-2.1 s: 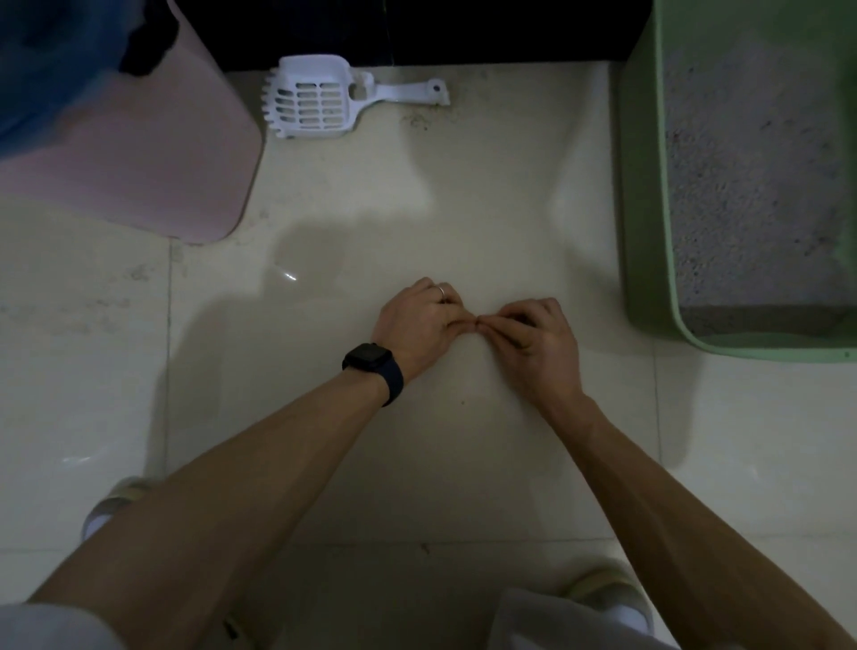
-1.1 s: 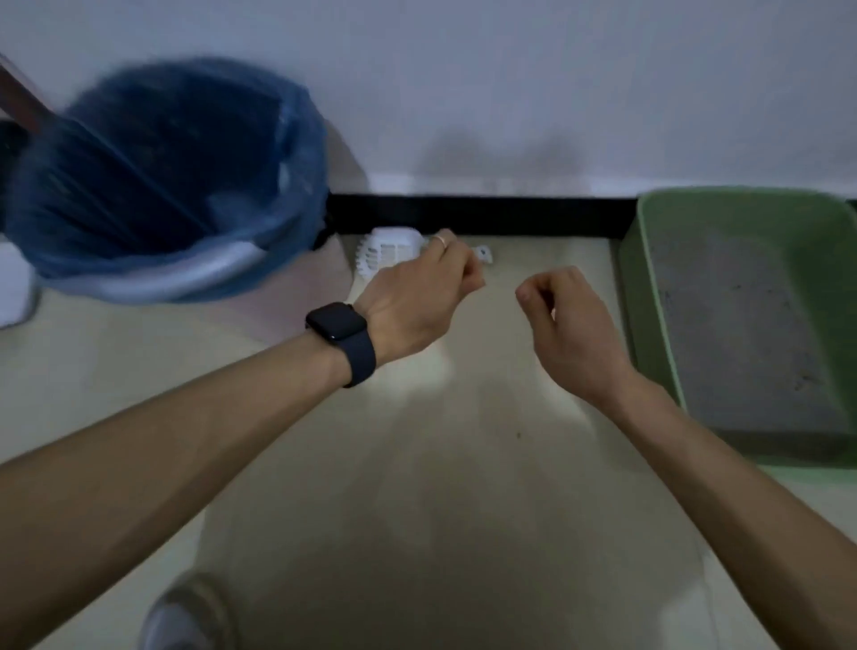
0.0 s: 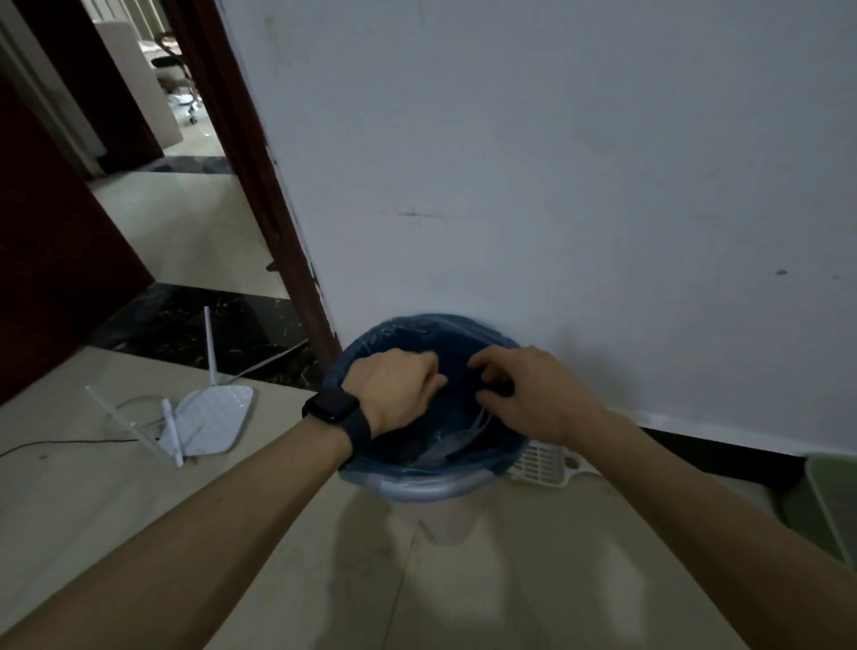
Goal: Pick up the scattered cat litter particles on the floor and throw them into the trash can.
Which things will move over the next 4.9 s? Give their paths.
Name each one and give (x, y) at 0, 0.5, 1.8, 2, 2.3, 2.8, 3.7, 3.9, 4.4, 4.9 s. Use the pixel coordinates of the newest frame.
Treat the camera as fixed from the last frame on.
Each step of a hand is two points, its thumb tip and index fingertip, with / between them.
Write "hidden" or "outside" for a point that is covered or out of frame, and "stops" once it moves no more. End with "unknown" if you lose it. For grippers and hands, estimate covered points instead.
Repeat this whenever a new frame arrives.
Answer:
left hand: (442, 377)/(433, 375) (656, 642)/(656, 607) outside outside outside outside (671, 529)/(662, 534) (633, 428)/(621, 432) (429, 374)/(404, 382) (444, 377)/(419, 386)
right hand: (482, 392)/(469, 367) outside outside outside outside outside outside (669, 516)/(672, 539) (457, 366)/(476, 380) (485, 401)/(482, 381)

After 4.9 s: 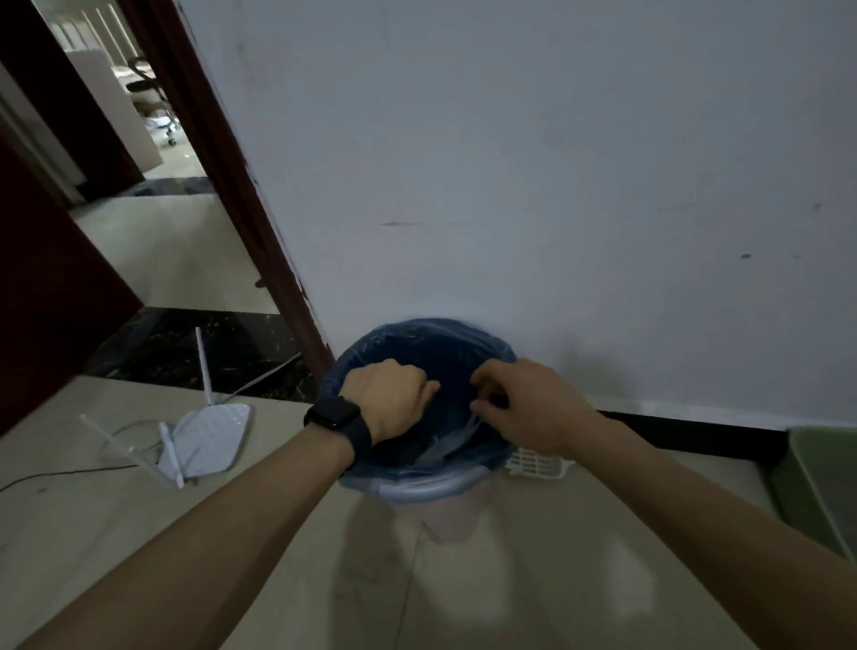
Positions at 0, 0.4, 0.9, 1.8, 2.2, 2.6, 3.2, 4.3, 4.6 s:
left hand: (434, 380)/(412, 390) (626, 523)/(633, 484) outside/(650, 649) outside (608, 628)/(606, 630) (644, 537)/(633, 535) (388, 392)/(395, 381) outside outside
right hand: (475, 400)/(471, 381) (692, 561)/(689, 536) outside outside outside (705, 577)/(712, 598) (456, 380)/(472, 385) outside outside

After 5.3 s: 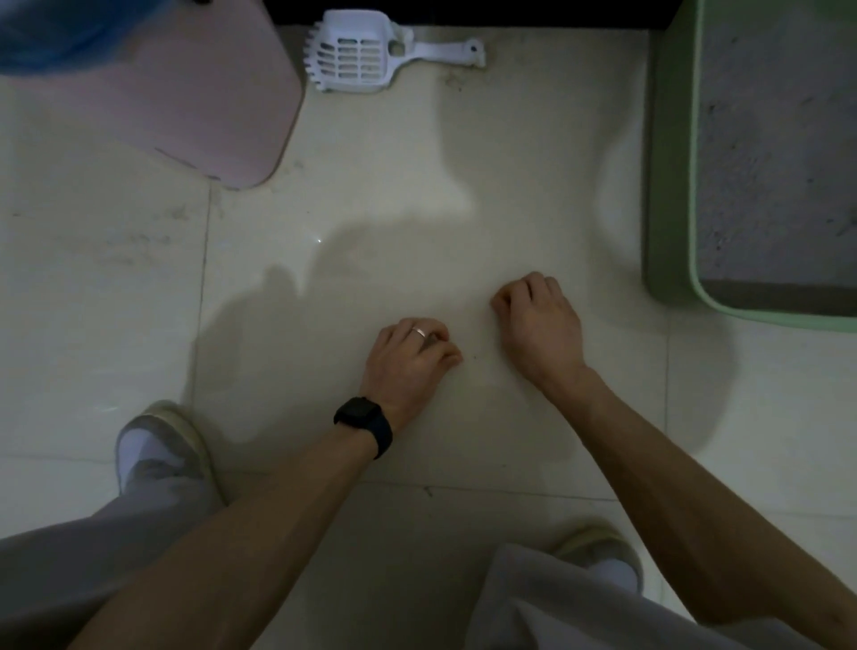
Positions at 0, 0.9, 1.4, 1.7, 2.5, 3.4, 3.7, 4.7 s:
left hand: (455, 352)/(446, 352) (477, 380)/(466, 379) (452, 415)/(440, 410) (448, 419)/(438, 416) (408, 525)/(408, 527) (405, 516)/(405, 511) (341, 486)/(342, 491) (425, 507)/(419, 494)
right hand: (505, 297)/(516, 303) (523, 417)/(529, 417) (503, 458)/(508, 455) (503, 462)/(511, 459) (432, 410)/(443, 408) (516, 450)/(522, 446) (511, 448)/(516, 444) (490, 449)/(500, 445)

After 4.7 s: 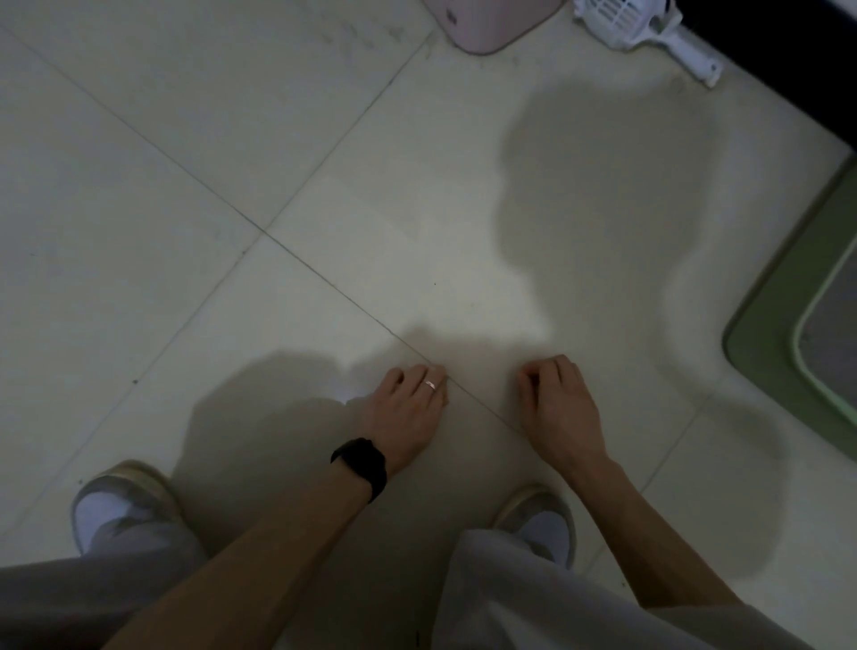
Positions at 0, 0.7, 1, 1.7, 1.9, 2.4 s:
left hand: (440, 389)/(435, 379) outside outside outside outside outside
right hand: (526, 374)/(530, 382) outside outside outside outside outside

